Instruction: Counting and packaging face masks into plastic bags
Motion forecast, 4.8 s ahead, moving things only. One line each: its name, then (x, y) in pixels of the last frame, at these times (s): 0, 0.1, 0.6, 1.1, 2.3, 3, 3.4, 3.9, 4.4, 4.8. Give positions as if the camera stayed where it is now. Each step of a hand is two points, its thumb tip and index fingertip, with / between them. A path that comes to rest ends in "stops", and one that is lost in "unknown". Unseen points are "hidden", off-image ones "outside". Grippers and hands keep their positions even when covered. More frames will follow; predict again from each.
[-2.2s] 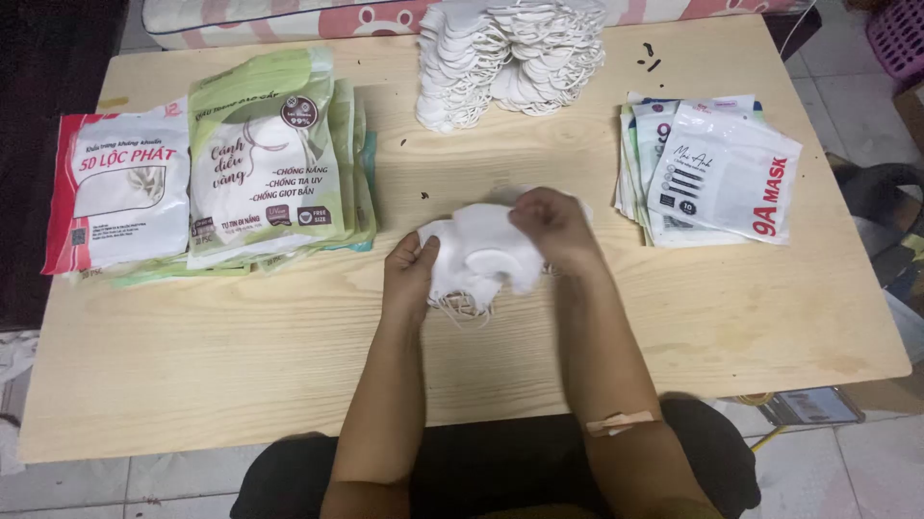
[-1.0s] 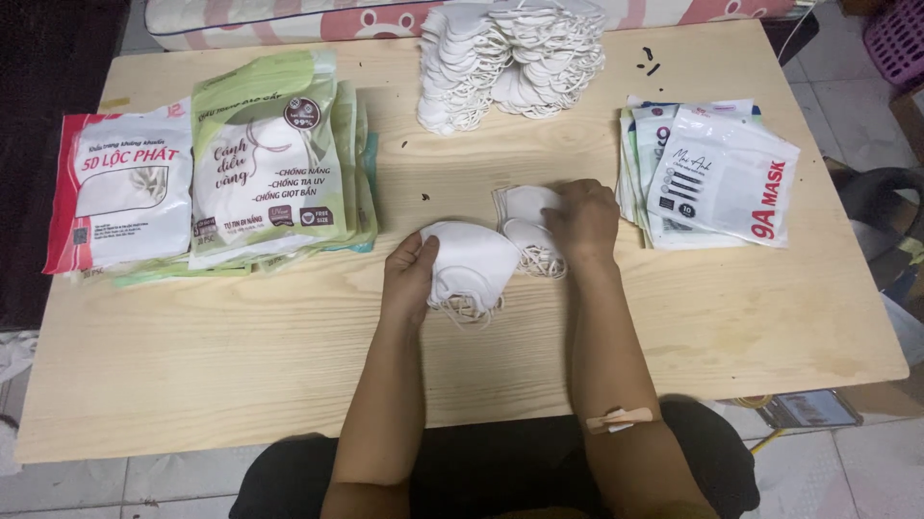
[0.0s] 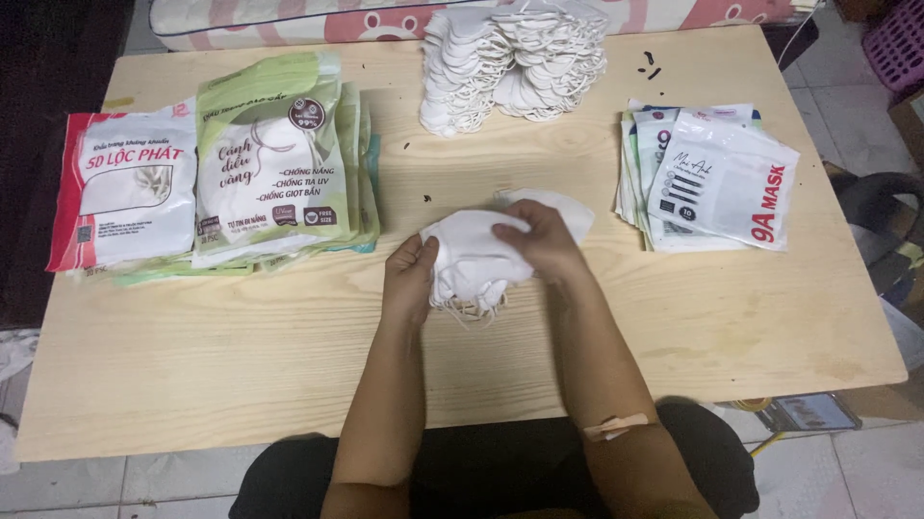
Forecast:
stack of white face masks: (469, 265) (471, 264) (474, 267) (475, 267) (463, 287) (452, 299) (459, 306) (451, 305) (456, 304) (408, 340)
left hand: (435, 236)/(442, 228) (434, 234)/(442, 227) (438, 239)/(438, 225) (440, 239)/(440, 224) (428, 264)/(414, 244) (393, 284)/(422, 287) (412, 274)/(436, 267) (436, 293)/(441, 283) (428, 296)/(426, 281) (368, 286)/(401, 291)
right hand: (490, 226)/(498, 217) (487, 231)/(494, 225) (540, 212)/(554, 188) (545, 220)/(569, 185) (488, 259)/(467, 239) (452, 323)/(455, 280) (452, 323)/(458, 289) (468, 293)/(459, 283) (469, 301)/(474, 288) (407, 386)/(413, 334)

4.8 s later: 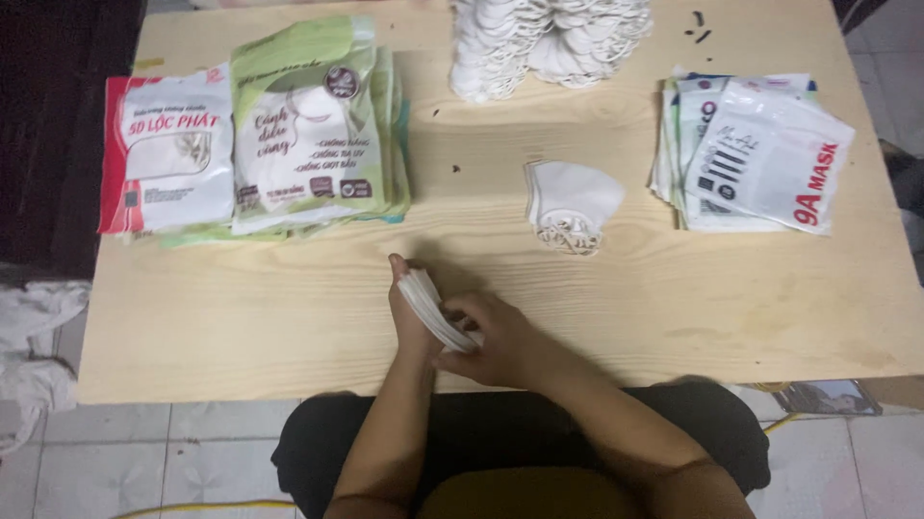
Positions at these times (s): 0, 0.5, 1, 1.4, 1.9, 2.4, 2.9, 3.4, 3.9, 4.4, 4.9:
stack of white face masks: (436, 311) (456, 315) (455, 316) (453, 317) (453, 317) (455, 314) (458, 315) (461, 316) (465, 316) (464, 314) (485, 259)
left hand: (397, 256)/(428, 262) (417, 254)/(448, 266) (419, 261)/(443, 268) (418, 255)/(445, 271) (417, 258)/(440, 273) (413, 258)/(437, 267) (416, 258)/(440, 263) (418, 259)/(439, 265) (419, 260)/(440, 265) (419, 257)/(441, 269) (472, 260)/(461, 253)
right hand: (435, 358)/(442, 307) (469, 308)/(463, 274) (468, 327)/(457, 302) (464, 327)/(450, 299) (473, 312)/(450, 296) (469, 311)/(448, 291) (472, 309)/(451, 286) (472, 302)/(460, 274) (474, 299)/(462, 278) (464, 323)/(461, 269) (515, 258)/(534, 211)

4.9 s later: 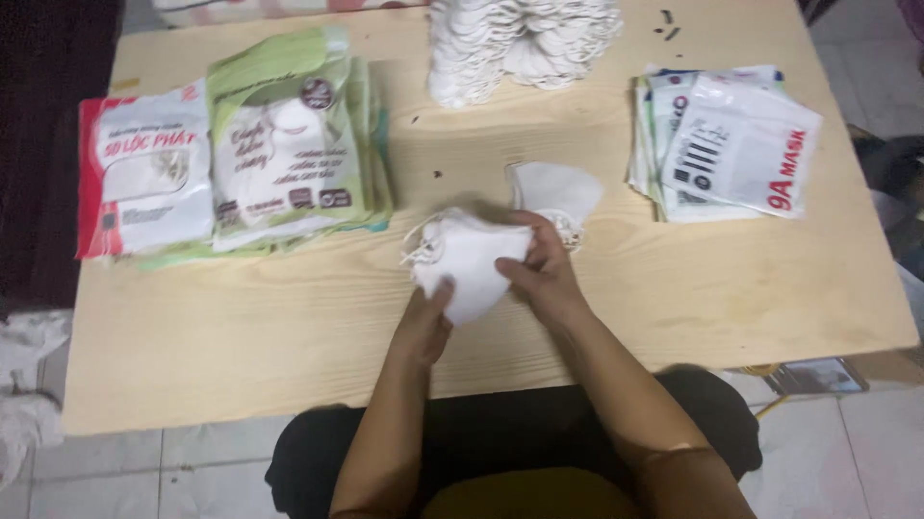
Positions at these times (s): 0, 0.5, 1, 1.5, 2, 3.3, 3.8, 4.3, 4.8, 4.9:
stack of white face masks: (468, 262) (478, 278) (436, 278) (331, 298) (250, 339) (527, 307) (593, 221) (578, 234) (518, 303) (520, 296)
white plastic bag with red 9A MASK print: (745, 146) (745, 146) (745, 145) (736, 123) (497, 270) (497, 270) (494, 274) (453, 273) (461, 289) (460, 291)
left hand: (454, 264)/(445, 259) (476, 293)/(460, 267) (457, 305)/(446, 292) (385, 325)/(370, 285) (329, 356)/(314, 335) (510, 348)/(513, 328) (557, 286)/(516, 226) (484, 286)/(481, 264) (506, 285)/(494, 269) (502, 286)/(489, 274)
right hand: (497, 260)/(513, 213) (491, 278)/(488, 241) (717, 205)/(724, 178) (760, 187)/(757, 188) (479, 325)/(451, 285) (539, 321)/(524, 291) (593, 224)/(598, 193) (585, 237)/(585, 208) (517, 298)/(506, 278) (517, 282)/(503, 256)

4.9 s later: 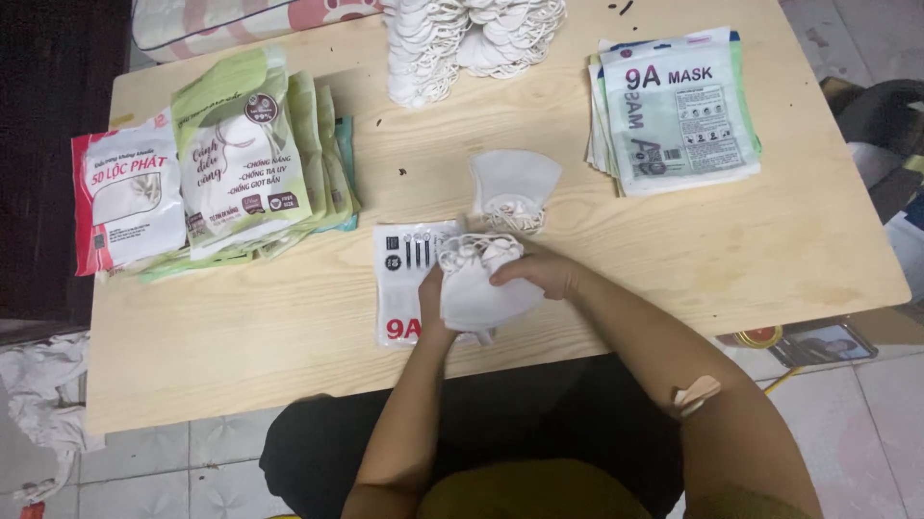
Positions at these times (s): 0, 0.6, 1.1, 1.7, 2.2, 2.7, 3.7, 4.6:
white plastic bag with red 9A MASK print: (426, 283) (416, 279) (430, 311) (440, 310) (460, 328) (460, 280) (488, 254) (470, 316)
left hand: (475, 276)/(464, 265) (451, 290)/(435, 264) (493, 289)/(485, 252) (509, 305)/(495, 264) (447, 277)/(427, 295) (435, 278)/(423, 267) (417, 267)/(422, 267) (479, 283)/(484, 279)
right hand: (477, 270)/(468, 246) (484, 273)/(476, 243) (474, 300)/(457, 287) (476, 315)/(462, 295) (487, 263)/(480, 252) (491, 253)/(491, 241) (527, 215)/(526, 204) (508, 254)/(498, 238)

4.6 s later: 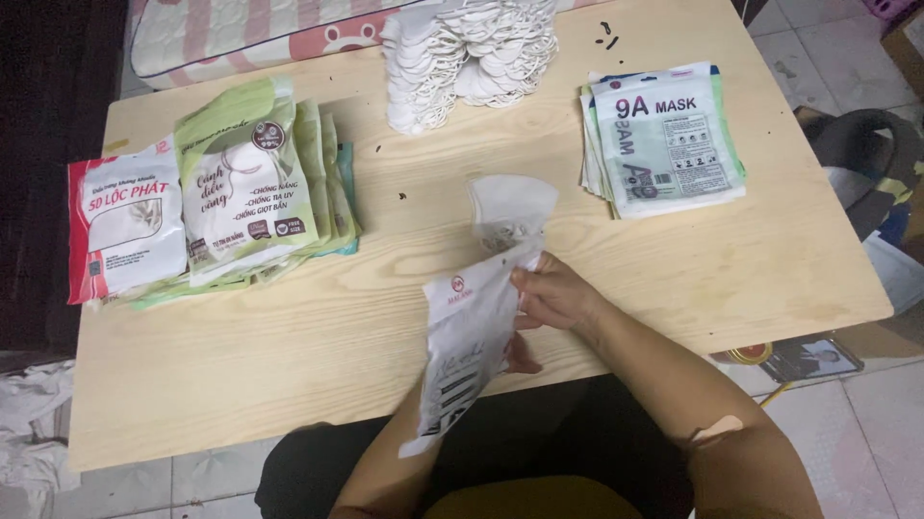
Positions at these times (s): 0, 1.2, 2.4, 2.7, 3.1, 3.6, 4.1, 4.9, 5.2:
white plastic bag with red 9A MASK print: (469, 339) (444, 268) (147, 202) stops
small bunch of white face masks: hidden hidden hidden hidden (502, 207) (487, 221) (447, 297) (450, 297) (435, 296)
left hand: (478, 306)/(482, 301) (382, 344)/(323, 264) (73, 442)/(23, 446) (174, 380)/(128, 381) (428, 287)/(421, 270) (419, 279)/(414, 262) (418, 283)/(432, 277) (414, 286)/(424, 279) (405, 278)/(418, 270)
right hand: (508, 277)/(497, 262) (462, 285)/(460, 257) (220, 162)/(236, 124) (474, 167)/(480, 144) (507, 221)/(526, 164) (493, 217)/(487, 206) (501, 207)/(506, 193) (510, 215)/(516, 201) (456, 264)/(458, 241)

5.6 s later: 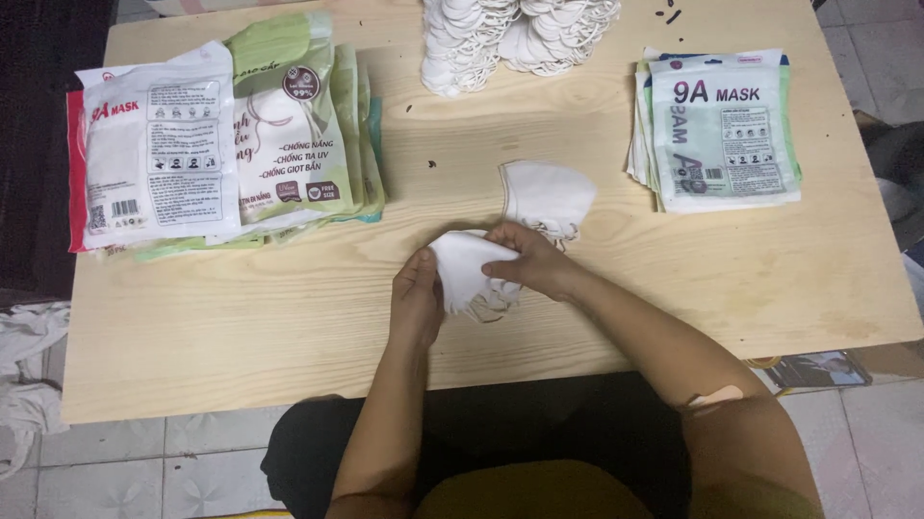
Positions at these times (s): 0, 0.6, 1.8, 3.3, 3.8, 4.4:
right hand: (481, 272)/(484, 246) (539, 209)/(562, 158) (489, 251)/(489, 244) (498, 240)/(502, 223) (499, 232)/(499, 220) (522, 207)/(518, 198)

